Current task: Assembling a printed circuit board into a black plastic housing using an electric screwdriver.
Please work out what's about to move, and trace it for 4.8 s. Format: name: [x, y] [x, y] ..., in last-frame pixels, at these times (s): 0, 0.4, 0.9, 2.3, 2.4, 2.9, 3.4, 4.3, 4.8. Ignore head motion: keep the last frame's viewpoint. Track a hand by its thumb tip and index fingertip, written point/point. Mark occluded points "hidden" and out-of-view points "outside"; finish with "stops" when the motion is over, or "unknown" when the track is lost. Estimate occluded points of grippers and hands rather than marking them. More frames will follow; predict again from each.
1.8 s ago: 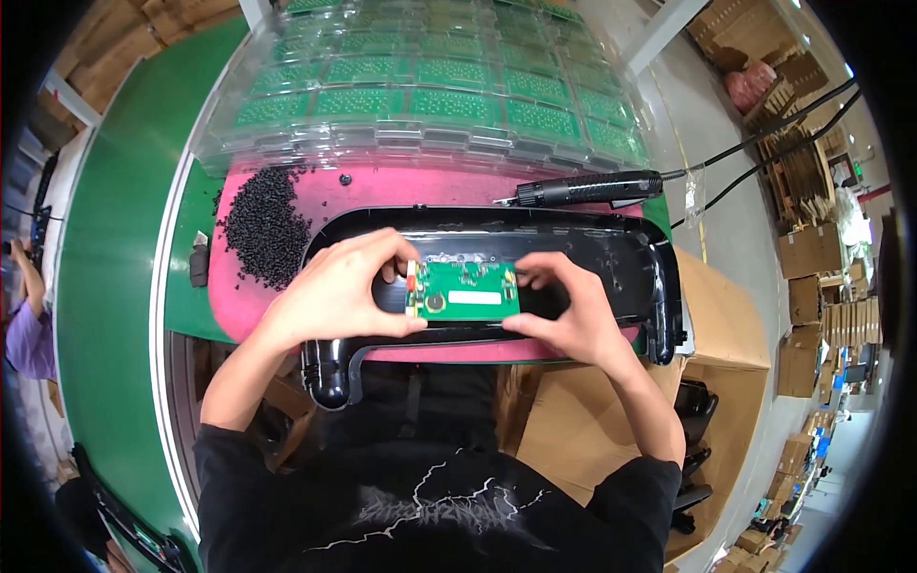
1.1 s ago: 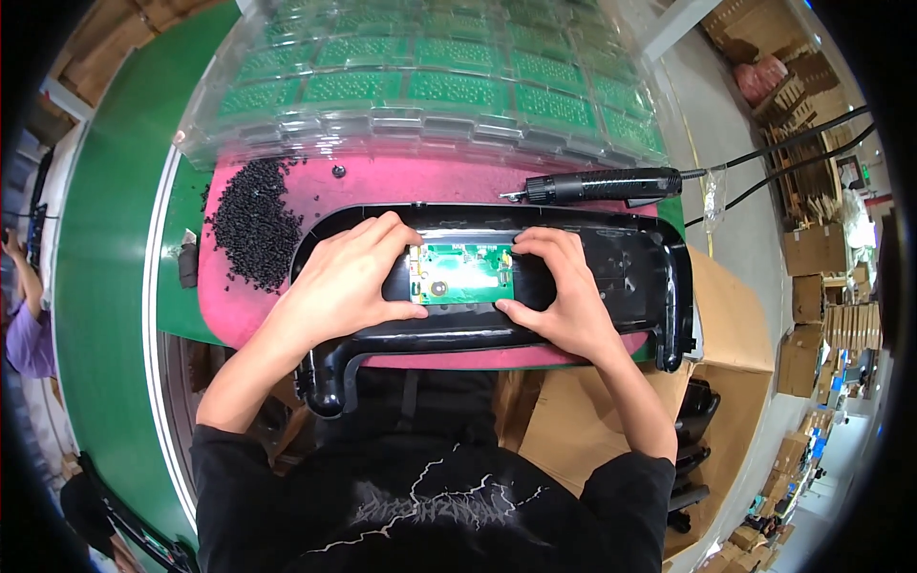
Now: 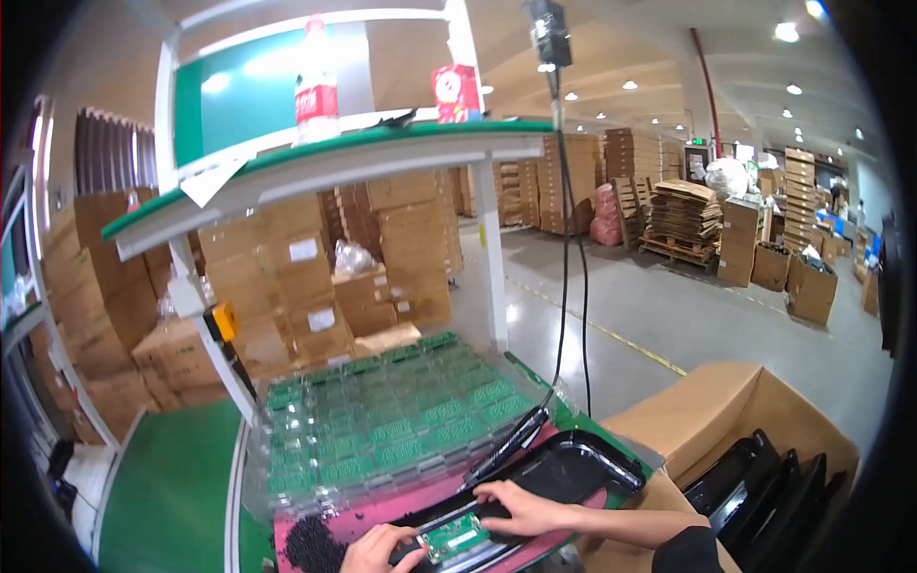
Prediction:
black electric screwdriver: [509, 446] [509, 446] [511, 445] [487, 464] [481, 465] [474, 492] [484, 504] [495, 485] [492, 467]
left hand: [425, 557]/[416, 537] outside outside [328, 561]/[325, 544] [323, 556]/[322, 545] [408, 526]/[410, 515] [419, 533]/[415, 519] [405, 542]/[407, 526] [422, 553]/[426, 542]
right hand: [484, 525]/[477, 491] [521, 460]/[518, 435] [536, 432]/[532, 406] [505, 435]/[485, 421] [504, 437]/[482, 424] [514, 462]/[487, 441] [541, 485]/[527, 462] [501, 476]/[487, 462] [474, 468]/[471, 454]

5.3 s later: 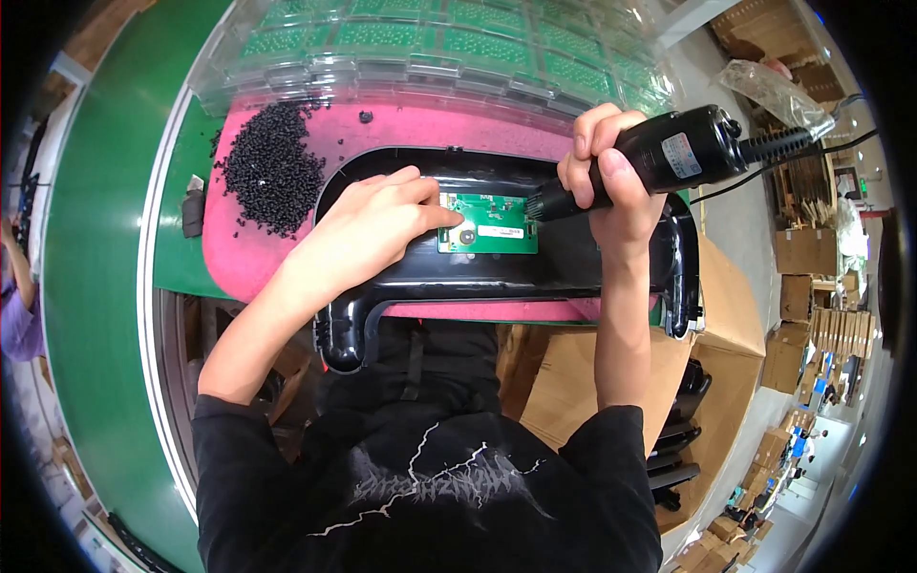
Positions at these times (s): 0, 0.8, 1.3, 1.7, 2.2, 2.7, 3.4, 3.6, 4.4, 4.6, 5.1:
black electric screwdriver: [638, 165] [625, 233] [615, 217] [611, 191] [570, 166] [592, 210] [605, 236] [582, 232] [605, 276] [628, 281] [658, 238]
few small black screws: hidden [452, 211] [441, 205] hidden hidden hidden hidden hidden [464, 233] [458, 237] hidden
left hand: [414, 224]/[454, 212] [451, 226]/[460, 194] [443, 213]/[448, 189] [426, 186]/[428, 172] [443, 195]/[422, 191] [443, 218]/[433, 205] [436, 197]/[439, 188] [437, 191]/[436, 184] [450, 240]/[449, 222] [455, 252]/[461, 221] [426, 236]/[426, 208]
right hand: [596, 155]/[598, 151] [721, 229]/[679, 188] [694, 202]/[652, 161] [573, 151]/[591, 125] [513, 149]/[529, 132] [631, 184]/[603, 153] [602, 223]/[586, 180] [546, 210]/[564, 176] [664, 305]/[625, 225] [705, 319]/[664, 237] [644, 224]/[640, 194]

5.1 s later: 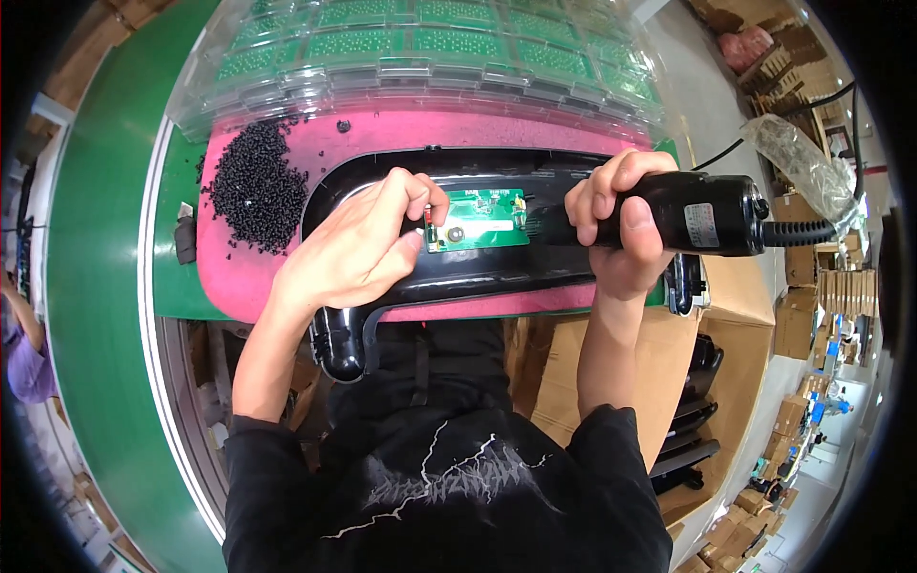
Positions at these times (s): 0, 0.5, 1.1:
black electric screwdriver: [649, 216] [638, 182] [634, 157]
left hand: [413, 239]/[410, 210] [341, 204]/[346, 200] [351, 325]/[340, 351]
right hand: [632, 203]/[626, 173] [596, 187]/[584, 155] [652, 120]/[622, 113]

